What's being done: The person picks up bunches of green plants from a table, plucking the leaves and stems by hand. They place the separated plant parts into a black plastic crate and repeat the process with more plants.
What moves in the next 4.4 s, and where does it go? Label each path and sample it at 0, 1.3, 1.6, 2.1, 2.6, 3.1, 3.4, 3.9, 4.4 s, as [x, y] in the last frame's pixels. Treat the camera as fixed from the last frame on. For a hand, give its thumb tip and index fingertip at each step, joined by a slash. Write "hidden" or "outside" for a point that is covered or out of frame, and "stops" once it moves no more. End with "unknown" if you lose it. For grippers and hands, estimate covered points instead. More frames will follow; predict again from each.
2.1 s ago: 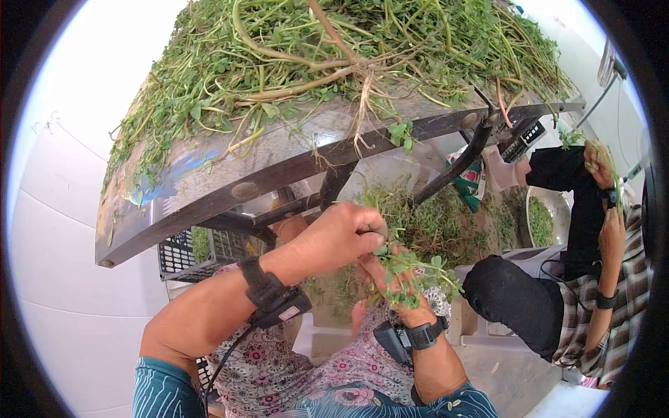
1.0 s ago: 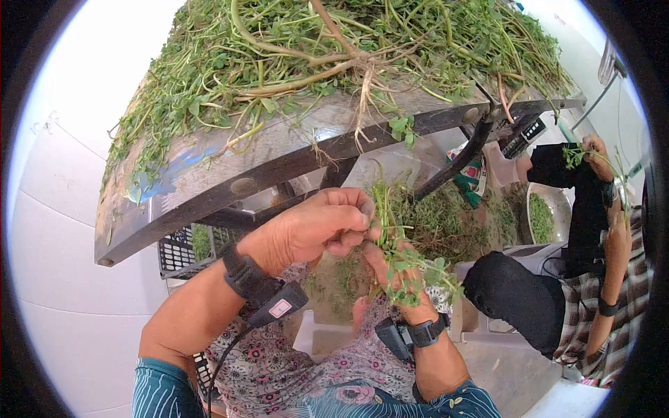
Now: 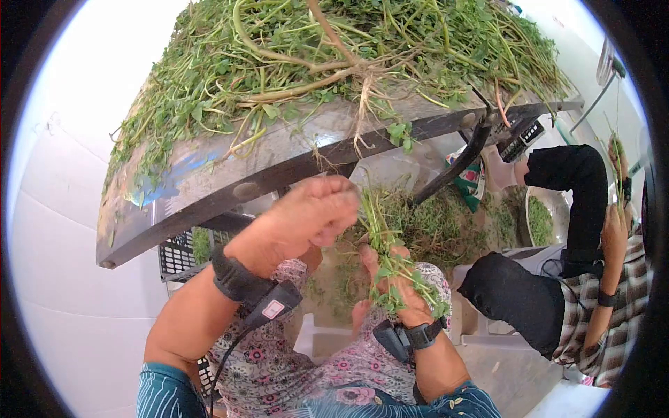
bunch of leafy green stems: [390, 256] [367, 275] [392, 256] [404, 249] [400, 261] [393, 252] [413, 244] [407, 243] [399, 240]
left hand: [360, 198]/[358, 204] [353, 209]/[353, 208] [358, 199]/[357, 209] [369, 225]/[374, 227] [389, 266]/[388, 255] [381, 253]/[375, 253] [380, 252]/[379, 251] [396, 248]/[385, 266] [389, 253]/[383, 265]
right hand: [367, 257]/[365, 248] [357, 253]/[357, 250] [376, 245]/[371, 243] [373, 243]/[374, 247] [382, 252]/[376, 243] [389, 245]/[383, 226] [394, 232]/[392, 238] [395, 223]/[393, 221] [393, 224]/[398, 219]

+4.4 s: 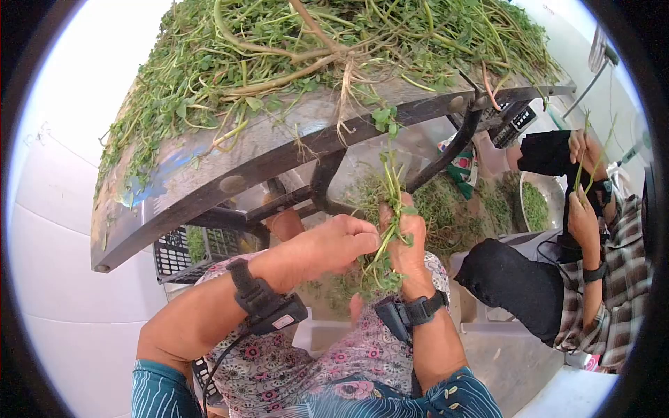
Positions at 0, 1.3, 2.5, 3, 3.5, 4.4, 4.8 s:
bunch of leafy green stems: [390, 228] [405, 222] [397, 223] [415, 216] [414, 213] [408, 219] [395, 219]
left hand: [379, 241]/[374, 254] [357, 263]/[368, 254] [391, 249]/[390, 261] [389, 258]/[383, 271] [376, 246]/[377, 256] [380, 245]/[381, 237] [381, 245]/[372, 246]
right hand: [383, 212]/[388, 207] [400, 204]/[402, 200] [386, 209]/[388, 208] [407, 198]/[407, 199] [406, 198]/[405, 202] [395, 204]/[395, 209] [385, 211]/[387, 210]

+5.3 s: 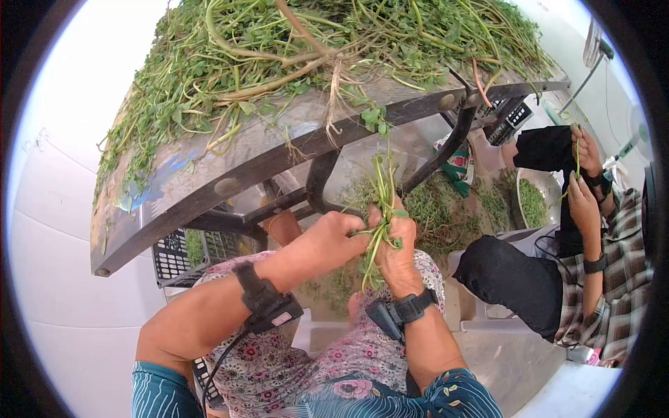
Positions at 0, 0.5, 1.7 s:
bunch of leafy green stems: [384, 219] [378, 223] [430, 207]
left hand: [369, 243]/[361, 248] [366, 249]/[364, 242] [382, 289]/[374, 291]
right hand: [375, 213]/[377, 209] [371, 218]/[371, 217] [404, 200]/[400, 202]

